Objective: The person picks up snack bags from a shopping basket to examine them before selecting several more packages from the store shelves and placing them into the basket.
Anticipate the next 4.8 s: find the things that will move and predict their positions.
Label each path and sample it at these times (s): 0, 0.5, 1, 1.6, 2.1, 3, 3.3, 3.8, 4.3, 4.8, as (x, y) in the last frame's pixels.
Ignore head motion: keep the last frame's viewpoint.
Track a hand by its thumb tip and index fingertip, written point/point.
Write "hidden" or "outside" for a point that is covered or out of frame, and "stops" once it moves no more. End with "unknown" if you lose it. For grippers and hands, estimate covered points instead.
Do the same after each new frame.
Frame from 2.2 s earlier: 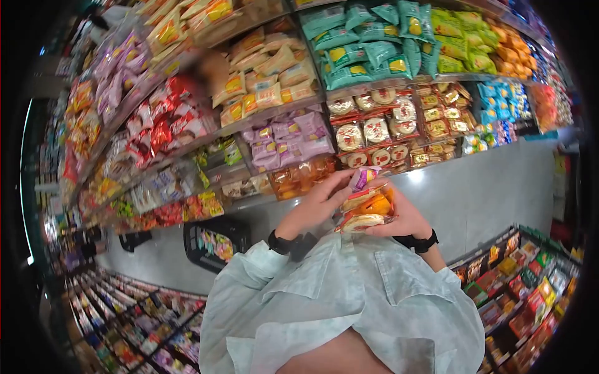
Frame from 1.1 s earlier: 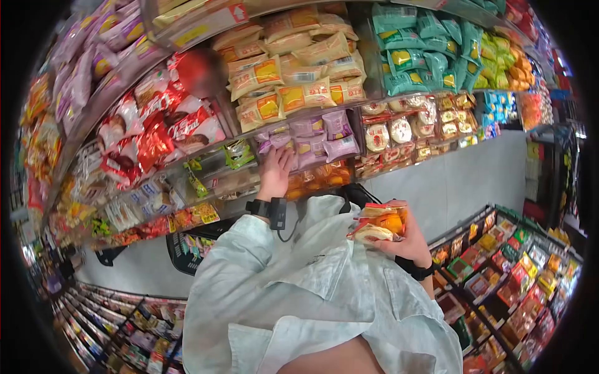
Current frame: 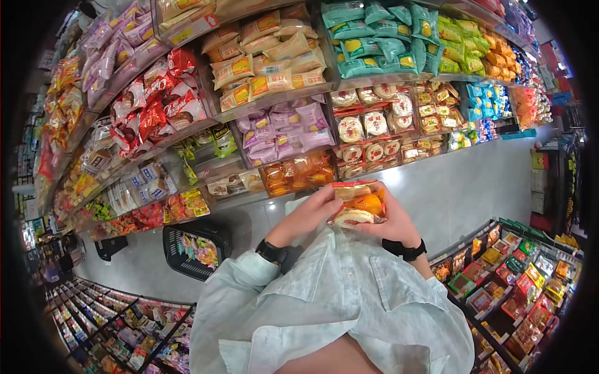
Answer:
round white cake in red-trimmed wrapper: (351, 192) (381, 201) (368, 164) (338, 97) (343, 112) (346, 98) stops
round white cake in red-trimmed wrapper: (354, 217) (397, 226) (428, 222) (453, 187) (460, 175) (489, 198) (481, 198) (415, 167) (354, 130) (351, 124)
orange snack packet: (369, 204) (411, 214) (440, 214) (464, 189) (470, 171) (495, 194) (489, 195) (479, 193) (466, 189) (457, 183)
red snack pouch with white lettering: hidden hidden hidden hidden hidden hidden (483, 215) (469, 200) (449, 196) (438, 187)
left hand: (340, 202)/(348, 188) (386, 223)/(380, 197) (374, 179)/(366, 166) (344, 101)/(330, 96) (353, 125)/(343, 121) (449, 162)/(445, 154) (477, 203)/(473, 191) (416, 173)/(409, 166) (351, 141)/(354, 143) (352, 135)/(355, 141)
right hand: (357, 227)/(361, 182) (399, 233)/(403, 199) (430, 228)/(433, 204) (453, 195)/(458, 180) (463, 181)/(463, 164) (490, 205)/(490, 187) (486, 208)/(484, 187) (475, 199)/(474, 185) (459, 194)/(460, 183) (450, 185)/(451, 175)

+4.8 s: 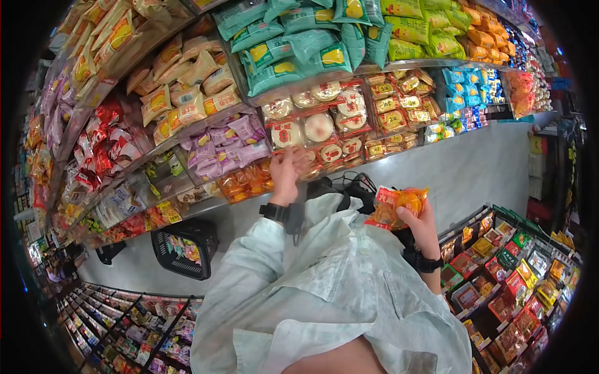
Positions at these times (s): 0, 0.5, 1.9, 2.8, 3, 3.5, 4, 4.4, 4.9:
orange snack packet: (410, 203) (425, 182) (371, 237) (375, 266) (367, 273) (343, 288) (269, 315) (241, 278) (285, 173)
red snack pouch with white lettering: (385, 209) (402, 191) (349, 241) (353, 277) (348, 289) (319, 301) (248, 317) (227, 311) (208, 297)
left hand: (288, 147)/(294, 151) (374, 189)/(374, 183) (344, 243)/(340, 243) (348, 276)/(348, 276) (345, 292)/(343, 290) (318, 308)/(318, 303) (249, 323)/(249, 317) (228, 317)/(228, 312) (208, 304)/(210, 300)
right hand: (398, 207)/(405, 192) (422, 189)/(422, 171) (362, 256)/(359, 238) (367, 287)/(365, 269) (361, 293)/(357, 278) (336, 306)/(332, 290) (265, 329)/(260, 314) (234, 285)/(235, 271) (274, 164)/(280, 159)

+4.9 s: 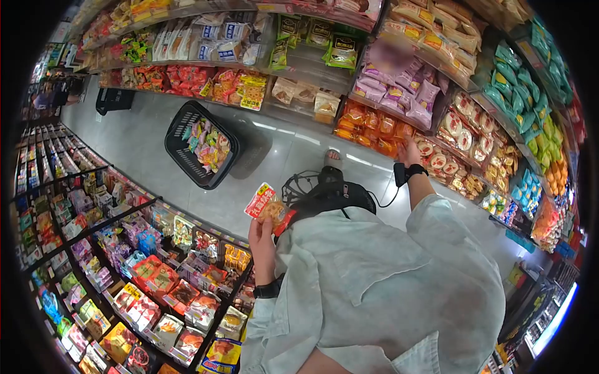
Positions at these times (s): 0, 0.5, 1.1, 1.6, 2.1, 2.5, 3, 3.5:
orange snack packet: (402, 148) (389, 147) stops
red snack pouch with white lettering: (270, 209) (282, 168) (246, 119) (244, 92) (239, 88) (230, 89) stops
left hand: (266, 218)/(271, 215) (280, 176)/(283, 174) (243, 127)/(246, 127) (242, 99)/(244, 99) (241, 94)/(240, 90) (227, 135)/(228, 134) (197, 217)/(195, 217) (184, 206)/(186, 204)
right hand: (405, 134)/(405, 134) (408, 137)/(414, 143) (406, 166)/(406, 171) (378, 196)/(379, 200) (345, 240)/(345, 243) (345, 216)/(345, 216) (312, 217)/(314, 216) (275, 171)/(278, 170)

